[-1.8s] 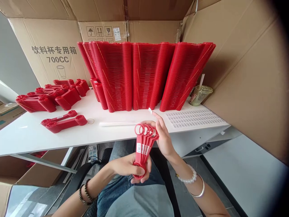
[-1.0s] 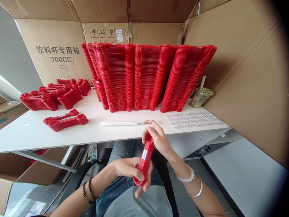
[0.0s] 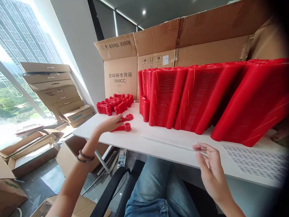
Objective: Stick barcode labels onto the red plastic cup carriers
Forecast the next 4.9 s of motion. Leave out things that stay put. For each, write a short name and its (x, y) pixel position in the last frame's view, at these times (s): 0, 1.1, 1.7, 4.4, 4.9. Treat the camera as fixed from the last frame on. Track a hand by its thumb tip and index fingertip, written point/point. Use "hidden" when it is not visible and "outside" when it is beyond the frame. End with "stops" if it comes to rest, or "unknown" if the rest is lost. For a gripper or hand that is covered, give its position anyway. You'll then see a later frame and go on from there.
bunch of red plastic cup carriers: (123, 119) (116, 119) hidden hidden (118, 120)
left hand: (124, 124)/(121, 124) (116, 122)/(116, 119) unknown
right hand: (197, 151)/(196, 144) (185, 152)/(186, 147) (183, 153)/(184, 148) (179, 155)/(180, 151) (183, 156)/(183, 149)

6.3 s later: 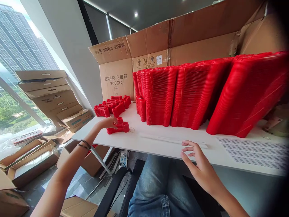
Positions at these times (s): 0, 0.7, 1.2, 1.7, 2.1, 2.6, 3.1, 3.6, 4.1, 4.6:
bunch of red plastic cup carriers: (118, 127) (118, 127) (165, 148) (181, 162) (180, 150) (181, 152) (182, 153) (183, 151) (157, 129) (144, 122)
left hand: (117, 127)/(117, 126) (117, 128)/(117, 126) (158, 148)/(156, 150) (179, 161)/(178, 163) (181, 157)/(180, 153) (185, 161)/(183, 155) (184, 162)/(183, 156) (185, 161)/(184, 161) (158, 137)/(158, 137) (145, 124)/(146, 125)
right hand: (182, 150)/(182, 145) (181, 150)/(182, 145) (187, 147)/(194, 135) (195, 146)/(198, 135) (197, 149)/(195, 150) (188, 152)/(190, 156) (187, 152)/(188, 155) (185, 147)/(197, 133) (199, 138)/(195, 136) (198, 144)/(195, 142)

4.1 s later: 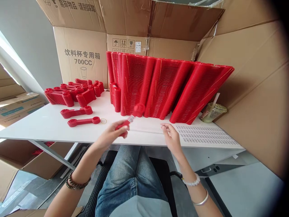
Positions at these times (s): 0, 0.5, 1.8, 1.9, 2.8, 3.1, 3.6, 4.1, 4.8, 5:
bunch of red plastic cup carriers: (130, 120) (117, 112) (130, 119) (130, 119) (151, 138) (152, 141) (145, 142) (146, 143) stops
left hand: (131, 127)/(131, 128) (119, 114)/(120, 115) (131, 122)/(132, 121) (131, 122)/(132, 122) (146, 145)/(147, 141) (145, 148)/(146, 144) (151, 145)/(150, 147) (153, 146)/(153, 147) stops
right hand: (165, 126)/(162, 125) (163, 131)/(161, 129) (169, 129)/(168, 130) (169, 128)/(169, 129) (167, 133)/(178, 117) (167, 134)/(182, 117) (161, 139)/(161, 141) (158, 139)/(158, 142) (159, 138)/(159, 142) (159, 137)/(159, 141)

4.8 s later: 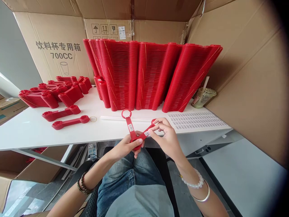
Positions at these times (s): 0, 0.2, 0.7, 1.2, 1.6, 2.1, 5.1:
bunch of red plastic cup carriers: (138, 136) (138, 136) (139, 136) (144, 150) (144, 147) (124, 138) (111, 128)
left hand: (144, 139)/(145, 140) (144, 139)/(145, 140) (144, 142)/(145, 142) (147, 178)/(146, 156) (146, 158)/(144, 145) (121, 144)/(120, 142) (114, 148)/(114, 135)
right hand: (150, 129)/(150, 133) (150, 129)/(150, 132) (150, 125)/(157, 112) (152, 120)/(144, 125) (155, 121)/(153, 133) (151, 129)/(148, 135) (175, 123)/(178, 121)

